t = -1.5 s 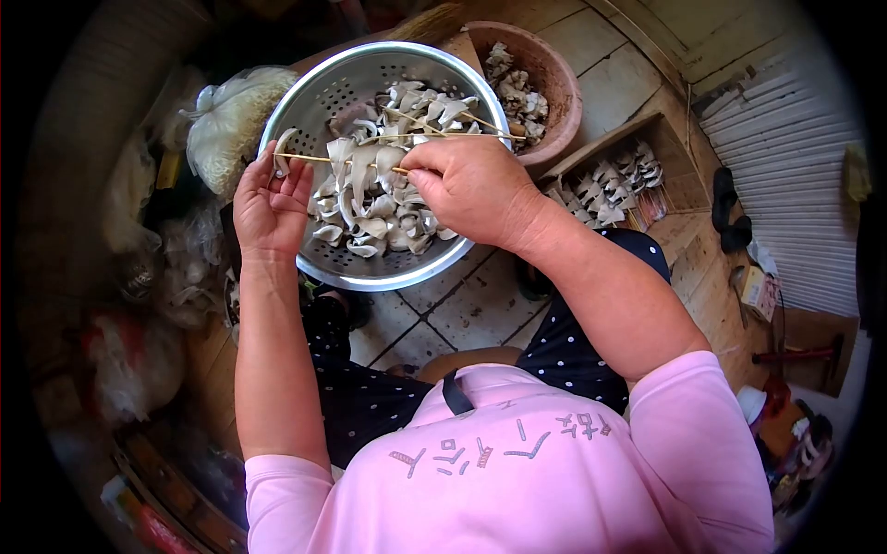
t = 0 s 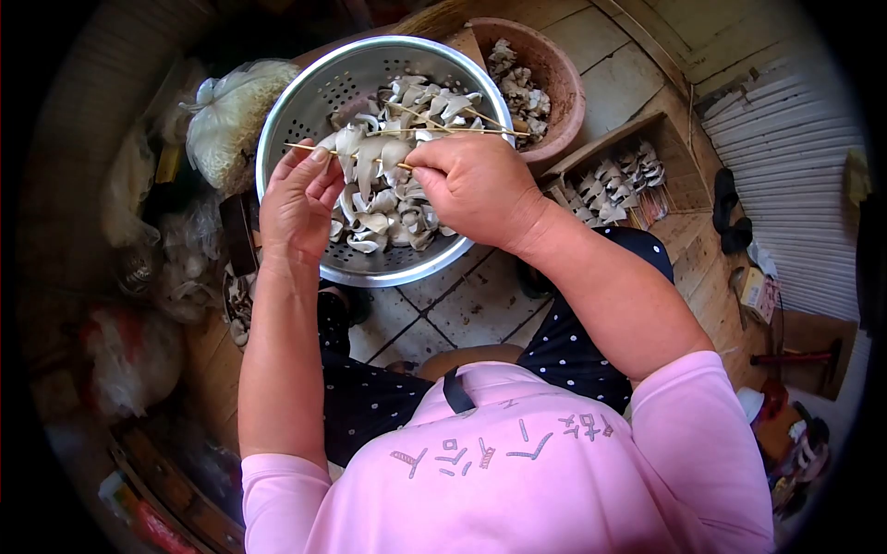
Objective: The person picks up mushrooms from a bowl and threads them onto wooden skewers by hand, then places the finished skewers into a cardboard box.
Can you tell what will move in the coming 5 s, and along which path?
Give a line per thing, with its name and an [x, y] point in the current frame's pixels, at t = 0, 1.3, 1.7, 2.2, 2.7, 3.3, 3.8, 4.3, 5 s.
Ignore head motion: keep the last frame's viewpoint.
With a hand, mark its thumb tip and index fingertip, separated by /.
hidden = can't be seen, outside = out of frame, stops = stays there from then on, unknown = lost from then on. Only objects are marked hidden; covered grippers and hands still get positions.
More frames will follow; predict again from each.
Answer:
wooden skewer with mushrooms: [352, 155] [362, 145] [350, 153] [347, 154] [352, 156] [356, 155] [358, 154] [419, 89] [414, 94]
oyster mushroom piece: hidden hidden [296, 137] [276, 140] [292, 141] [316, 140] [317, 135] hidden hidden
left hand: [315, 151]/[307, 144] [344, 186]/[347, 188] [280, 154]/[291, 148] [257, 150]/[273, 147] [277, 147]/[291, 148] [303, 149]/[317, 147] [299, 144]/[310, 139] [315, 147]/[319, 140] [324, 151]/[330, 144]
right hand: [421, 168]/[417, 163] [427, 161]/[425, 155] [420, 166]/[415, 158] [418, 167]/[415, 161] [421, 168]/[418, 162] [421, 172]/[418, 165] [435, 177]/[432, 175] [483, 110]/[479, 109] [486, 100]/[481, 95]

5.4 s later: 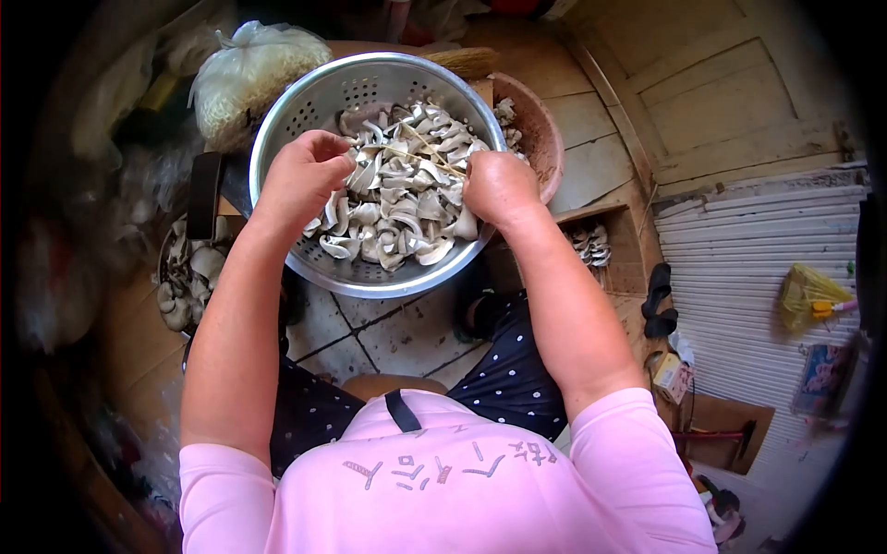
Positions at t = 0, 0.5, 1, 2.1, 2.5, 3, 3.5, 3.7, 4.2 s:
wooden skewer: [423, 158] [418, 158] [373, 163] [365, 165] [370, 170] [368, 169] [376, 149] [370, 154] [371, 157]
broad oyster mushroom piece: hidden hidden [347, 169] [299, 122] [314, 128] [403, 174] stops
left hand: [350, 158]/[347, 149] [336, 205]/[325, 194] [349, 150]/[344, 151] [288, 116]/[292, 112] [303, 120]/[302, 120] [393, 164]/[385, 162] [337, 162]/[332, 157] [337, 208]/[342, 198] [334, 209]/[335, 201]
right hand: [476, 180]/[474, 180] [472, 187]/[473, 176] [434, 217]/[432, 207] [436, 211]/[431, 202] [431, 213]/[427, 206] [425, 208]/[417, 201] [426, 195]/[425, 185] [424, 196]/[422, 185] [431, 200]/[429, 190]

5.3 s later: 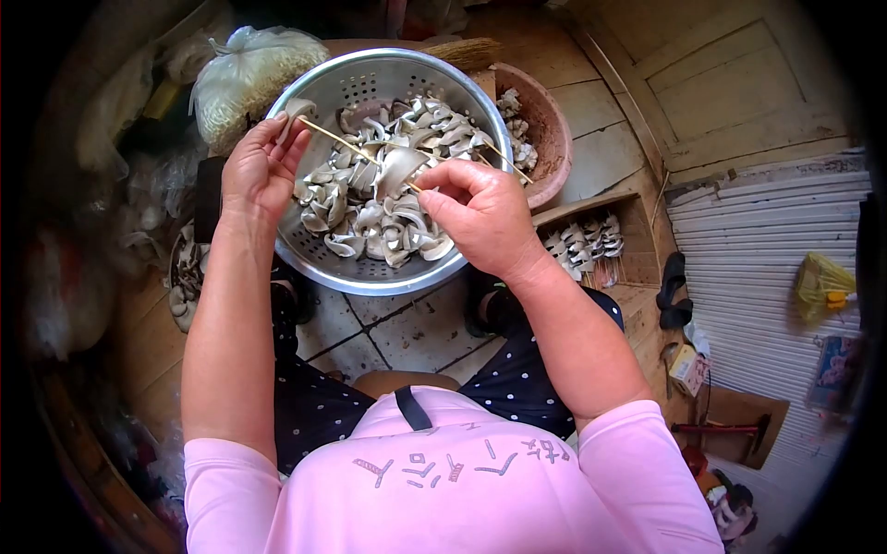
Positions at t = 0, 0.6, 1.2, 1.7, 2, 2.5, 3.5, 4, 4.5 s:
long oyster mushroom piece: [295, 116] [313, 118] [380, 148] [375, 149] [377, 153] [377, 155] [368, 161] stops
small oyster mushroom piece: hidden hidden hidden hidden hidden [340, 199] [328, 119] [334, 123] [348, 132]
left hand: [276, 118]/[284, 115] [295, 119]/[293, 118] [365, 149]/[350, 151] [341, 171]/[332, 158] [342, 197]/[337, 182] [337, 174]/[334, 176] [315, 123]/[310, 123] [321, 127]/[318, 123] [338, 134]/[335, 130]

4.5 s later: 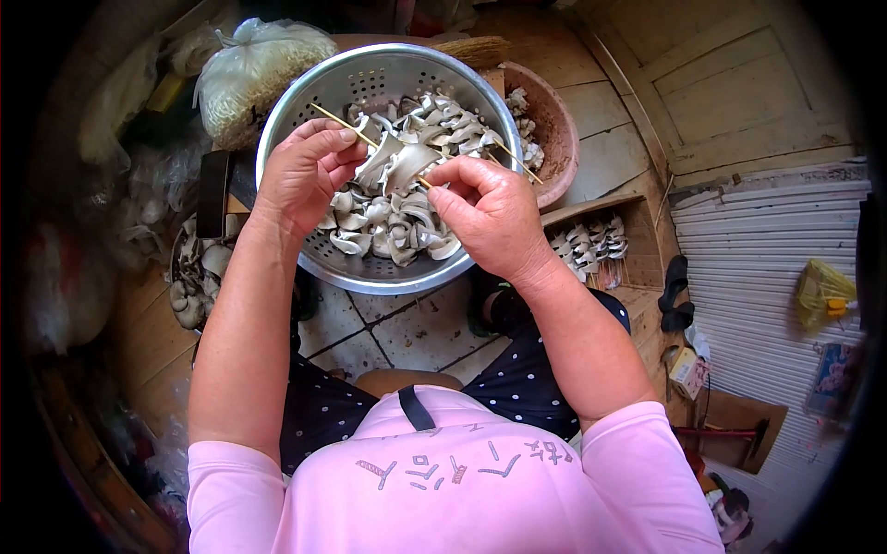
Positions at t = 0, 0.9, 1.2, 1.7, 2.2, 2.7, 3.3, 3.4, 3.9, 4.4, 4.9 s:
wooden skewer: [373, 144] [376, 149] [376, 151] [376, 155] [379, 156] [380, 157] [382, 160] [382, 161] [384, 164] stops
broad oyster mushroom piece: [409, 165] [408, 169] [408, 171] [409, 175] [410, 177] [409, 178] [409, 181] [409, 181] [409, 184] stops
long oyster mushroom piece: [381, 157] [383, 157] [383, 159] [383, 163] [386, 164] [386, 165] [388, 168] [387, 169] [389, 170] stops
small oyster mushroom piece: [359, 127] [368, 134] [369, 135] [373, 142] [375, 144] [380, 147] [384, 149] [385, 150] [387, 153] stops
left hand: [349, 130]/[346, 125] [351, 133]/[350, 133] [352, 135]/[351, 135] [357, 138]/[357, 137] [361, 140]/[359, 139] [363, 142]/[362, 139] [370, 146]/[368, 142] [372, 149]/[370, 143] [376, 148]/[370, 146] [381, 154]/[375, 151] [384, 158]/[379, 156]
right hand: [439, 195]/[434, 185] [434, 200]/[434, 192] [434, 202]/[432, 192] [433, 207]/[430, 195] [434, 209]/[433, 198] [432, 211]/[432, 199] [430, 215]/[430, 200] [430, 217]/[429, 201] [429, 221]/[429, 203] stops

